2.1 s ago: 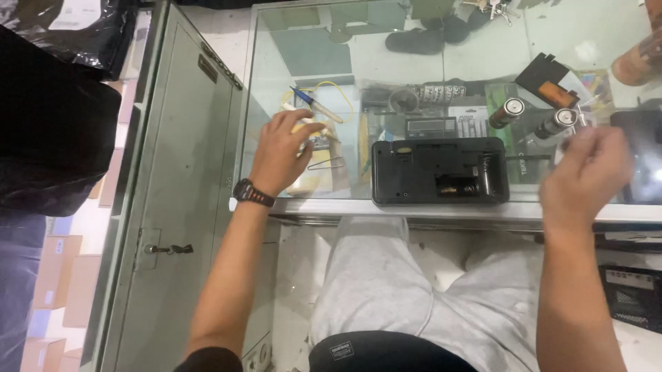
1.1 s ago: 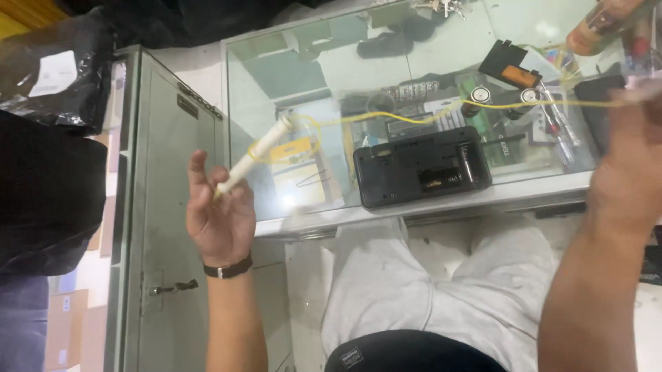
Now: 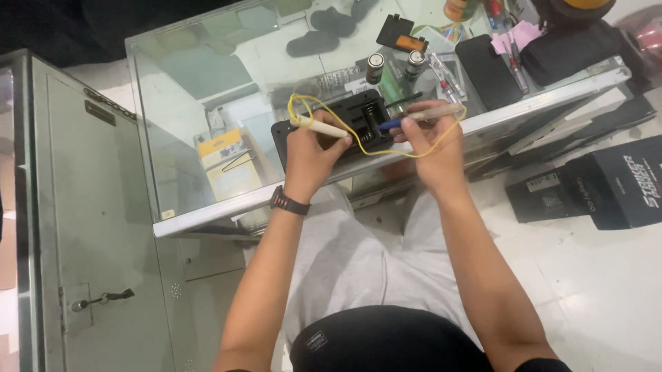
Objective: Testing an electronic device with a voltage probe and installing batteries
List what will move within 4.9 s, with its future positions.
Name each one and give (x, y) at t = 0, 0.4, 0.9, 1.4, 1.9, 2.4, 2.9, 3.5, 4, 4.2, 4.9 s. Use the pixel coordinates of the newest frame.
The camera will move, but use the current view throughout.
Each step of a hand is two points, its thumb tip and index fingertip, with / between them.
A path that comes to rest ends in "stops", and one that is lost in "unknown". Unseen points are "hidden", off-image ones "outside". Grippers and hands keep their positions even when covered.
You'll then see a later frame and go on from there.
white test probe with yellow wire: (322, 127) (323, 110) (330, 114) (337, 119) (343, 123) (337, 117) (330, 110) (330, 109) (313, 105) (314, 103) (333, 105)
blue-tipped LED test probe: (422, 116) (402, 105) (385, 101) (364, 114) (363, 112) (362, 113) (363, 113) (364, 114) (389, 76) (411, 72) (388, 72)
black portable radio: (335, 132) (335, 132) (335, 132) (335, 132) (335, 132) (335, 132) (335, 132) (335, 132) (321, 126) stops
left hand: (350, 140)/(342, 126) (353, 130)/(346, 124) (352, 126)/(343, 123) (351, 127)/(340, 138) (351, 128)/(338, 133) (352, 126)/(338, 125) (350, 128)/(338, 124) (350, 128)/(337, 125) (338, 125)/(329, 117) (343, 121)/(334, 115) (357, 118)/(349, 111)
right hand: (407, 119)/(416, 108) (392, 107)/(401, 108) (378, 104)/(391, 106) (368, 109)/(382, 110) (363, 112)/(376, 113) (361, 112)/(373, 116) (361, 113)/(372, 118) (362, 114)/(375, 117) (379, 78)/(388, 76) (404, 71)/(409, 71) (379, 74)/(392, 75)

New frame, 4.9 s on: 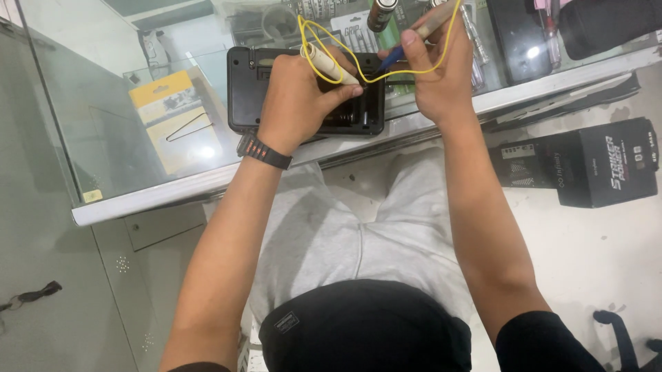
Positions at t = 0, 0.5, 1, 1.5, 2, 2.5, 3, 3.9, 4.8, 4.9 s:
white test probe with yellow wire: (330, 67) (330, 66) (329, 67) (330, 66) (330, 65) (329, 64) (260, 75) (316, 84) stops
blue-tipped LED test probe: (422, 33) (424, 43) (424, 45) (425, 44) (425, 44) (424, 43) (411, 67) (381, 87) (392, 91) (391, 90)
left hand: (362, 90)/(352, 79) (361, 89)/(350, 81) (360, 89)/(350, 82) (361, 87)/(350, 83) (361, 88)/(351, 82) (360, 88)/(350, 83) (299, 108)/(279, 75) (329, 110)/(304, 97) (331, 113)/(307, 90) (332, 113)/(307, 90)
right hand: (404, 31)/(419, 33) (404, 43)/(412, 43) (402, 43)/(409, 46) (403, 43)/(411, 45) (403, 44)/(410, 47) (404, 42)/(412, 46) (391, 66)/(399, 59) (359, 89)/(379, 69) (369, 88)/(411, 53) (370, 88)/(408, 55)

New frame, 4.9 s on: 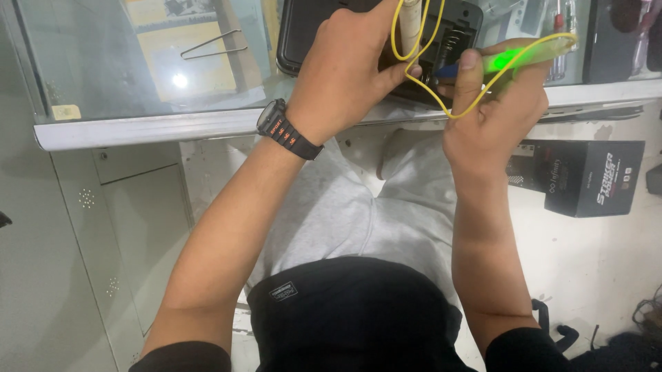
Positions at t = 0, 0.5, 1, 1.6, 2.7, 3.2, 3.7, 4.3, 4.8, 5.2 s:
white test probe with yellow wire: (412, 23) (411, 27) (393, 7) outside outside outside outside outside outside outside
blue-tipped LED test probe: (504, 60) (505, 61) (547, 36) outside outside stops
left hand: (414, 71)/(398, 33) (416, 71)/(403, 31) (422, 60)/(405, 34) outside outside outside outside outside outside outside
right hand: (476, 50)/(548, 18) (476, 51)/(495, 50) (523, 26)/(537, 25) outside outside outside outside outside outside outside

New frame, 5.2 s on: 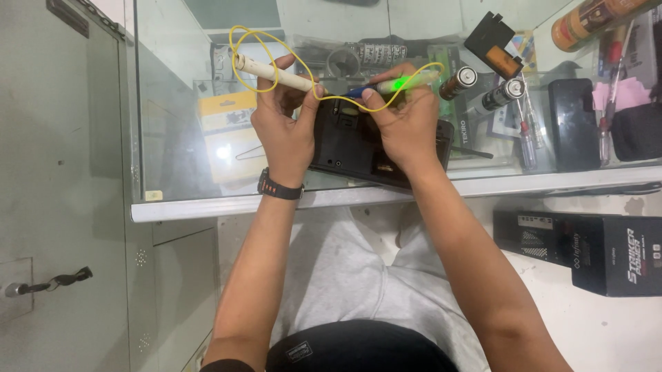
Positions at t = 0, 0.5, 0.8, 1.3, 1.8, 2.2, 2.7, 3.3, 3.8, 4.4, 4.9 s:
white test probe with yellow wire: (276, 75) (276, 75) (274, 73) (281, 147) (288, 151) (290, 153) (290, 152) (290, 150) (293, 153) (278, 151) (352, 124)
blue-tipped LED test probe: (394, 85) (394, 83) (401, 83) (404, 124) (391, 136) (389, 137) (388, 138) (387, 139) (390, 139) (460, 127) (504, 161)
left hand: (319, 86)/(292, 60) (318, 85)/(293, 60) (316, 86)/(288, 56) (322, 157)/(287, 117) (325, 161)/(292, 121) (327, 162)/(298, 126) (327, 162)/(299, 126) (326, 161)/(301, 128) (325, 162)/(300, 129) (320, 160)/(292, 131) (381, 144)/(370, 105)
right hand: (364, 89)/(374, 86) (365, 88)/(374, 91) (365, 86)/(379, 83) (368, 140)/(375, 131) (358, 148)/(367, 143) (359, 148)/(368, 143) (360, 147)/(369, 141) (358, 147)/(366, 141) (361, 146)/(367, 142) (418, 133)/(431, 125) (472, 153)/(481, 148)

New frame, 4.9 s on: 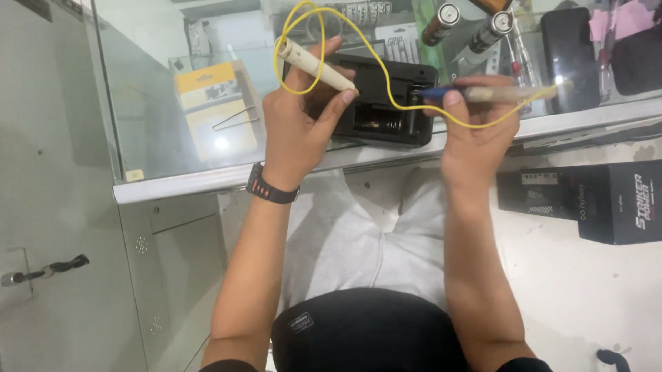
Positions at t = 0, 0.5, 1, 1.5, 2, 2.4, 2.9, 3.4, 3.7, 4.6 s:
white test probe with yellow wire: (319, 69) (314, 57) (285, 43) (292, 36) (319, 42) (340, 37) (331, 23) (345, 42) (359, 46) (376, 49)
blue-tipped LED test probe: (486, 94) (483, 108) (421, 76) (385, 88) (481, 108) (454, 90) (436, 85) (427, 68) (427, 57) (433, 58)
black portable radio: (364, 99) (360, 98) (353, 99) (347, 99) (360, 93) stops
left hand: (352, 90)/(335, 45) (356, 64)/(337, 45) (329, 49)/(311, 40) (332, 45)/(314, 37) (361, 56)/(345, 44) (381, 61)/(363, 43) (362, 49)/(350, 15) (361, 59)/(345, 62) (368, 74)/(362, 67) (370, 89)/(383, 45)
right hand: (451, 90)/(462, 84) (452, 96)/(462, 93) (400, 58)/(396, 46) (365, 91)/(374, 71) (445, 96)/(444, 83) (412, 92)/(423, 88) (400, 88)/(412, 83) (394, 90)/(403, 80) (403, 91)/(403, 80) (400, 89)/(406, 84)

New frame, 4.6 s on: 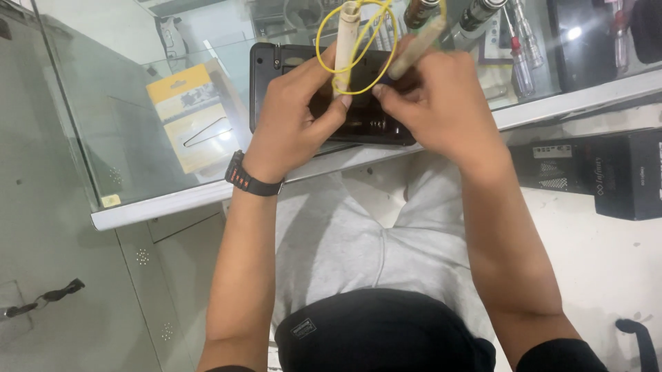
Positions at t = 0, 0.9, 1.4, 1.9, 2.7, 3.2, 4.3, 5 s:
white test probe with yellow wire: (345, 50) (344, 56) (355, 66) (356, 66) (351, 72) (361, 79) (357, 81) (361, 77)
blue-tipped LED test probe: (414, 52) (421, 98) (414, 101) (414, 98) (444, 85) (450, 85) (440, 72) (439, 70)
left hand: (344, 95)/(352, 45) (352, 94)/(355, 50) (343, 104)/(361, 66) (337, 105)/(356, 80) (359, 105)/(364, 73) (367, 115)/(365, 93) (352, 115)/(350, 101) (353, 114)/(360, 92)
right hand: (380, 90)/(385, 85) (380, 121)/(390, 110) (376, 121)/(386, 115) (376, 120)/(385, 116) (392, 111)/(410, 104) (394, 105)/(409, 102) (391, 107)/(406, 90) (395, 107)/(406, 100)

